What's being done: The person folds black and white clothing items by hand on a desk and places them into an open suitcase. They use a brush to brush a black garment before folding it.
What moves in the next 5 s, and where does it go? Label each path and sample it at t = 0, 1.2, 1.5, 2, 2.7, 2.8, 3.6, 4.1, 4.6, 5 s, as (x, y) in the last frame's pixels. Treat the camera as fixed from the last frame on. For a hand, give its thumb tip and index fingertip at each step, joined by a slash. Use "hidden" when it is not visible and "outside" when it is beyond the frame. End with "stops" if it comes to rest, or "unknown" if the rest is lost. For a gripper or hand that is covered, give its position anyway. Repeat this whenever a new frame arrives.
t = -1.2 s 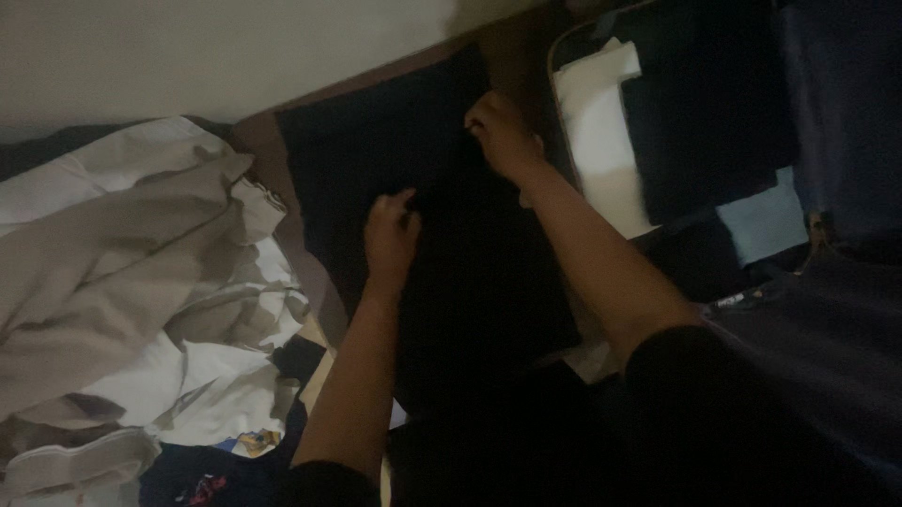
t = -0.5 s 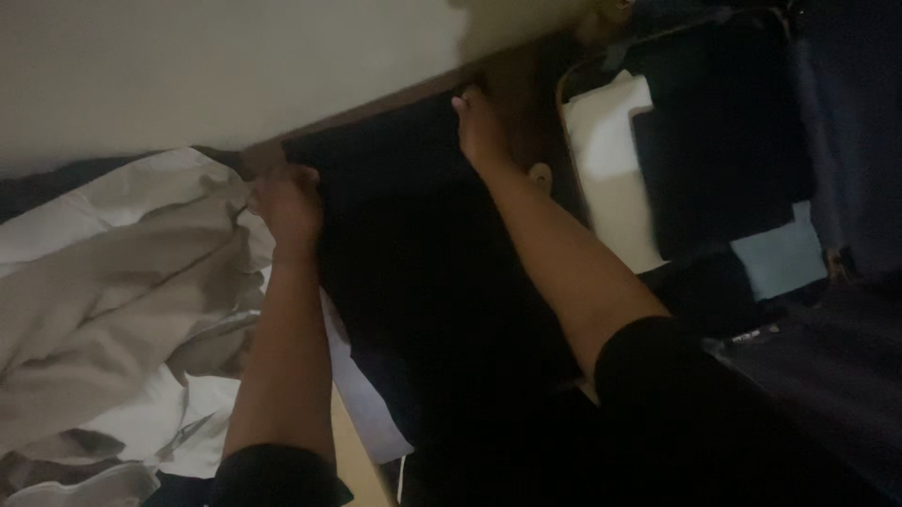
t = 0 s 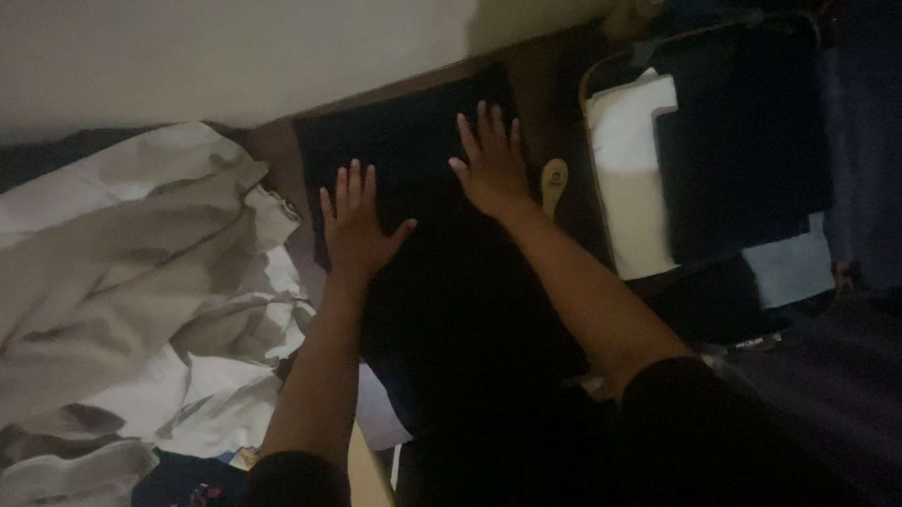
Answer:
small wooden brush: (552, 187) (552, 187) (541, 186) (427, 303) (338, 214) (388, 262) (405, 236) (509, 252) (499, 270) (501, 243)
left hand: (418, 218)/(371, 168) (424, 334)/(382, 290) (461, 400)/(442, 348) (433, 389)/(391, 349) (447, 409)/(416, 356) (448, 408)/(416, 354) (402, 298)/(381, 277) (457, 291)/(437, 235) (459, 318)/(434, 237) (459, 318)/(434, 236)
right hand: (448, 164)/(460, 113) (481, 234)/(481, 200) (520, 215)/(524, 186) (437, 308)/(437, 290) (351, 223)/(355, 225) (381, 246)/(382, 246) (415, 261)/(423, 267) (531, 273)/(527, 274) (520, 271)/(519, 280) (526, 260)/(522, 261)

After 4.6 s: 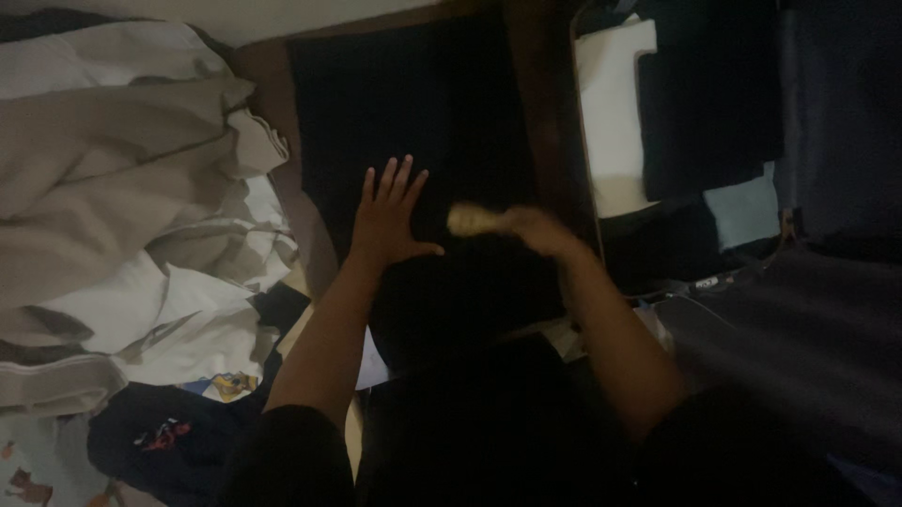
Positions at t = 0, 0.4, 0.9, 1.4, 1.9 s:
small wooden brush: (481, 221) (483, 195) (465, 85) (410, 79) (382, 63)
left hand: (444, 253)/(423, 170) (444, 254)/(423, 168) (415, 161)/(398, 128) (386, 120)/(346, 74) (403, 119)/(351, 63)
right hand: (503, 216)/(502, 226) (510, 206)/(505, 209) (477, 110)/(467, 124) (436, 105)/(430, 114) (417, 81)/(411, 97)

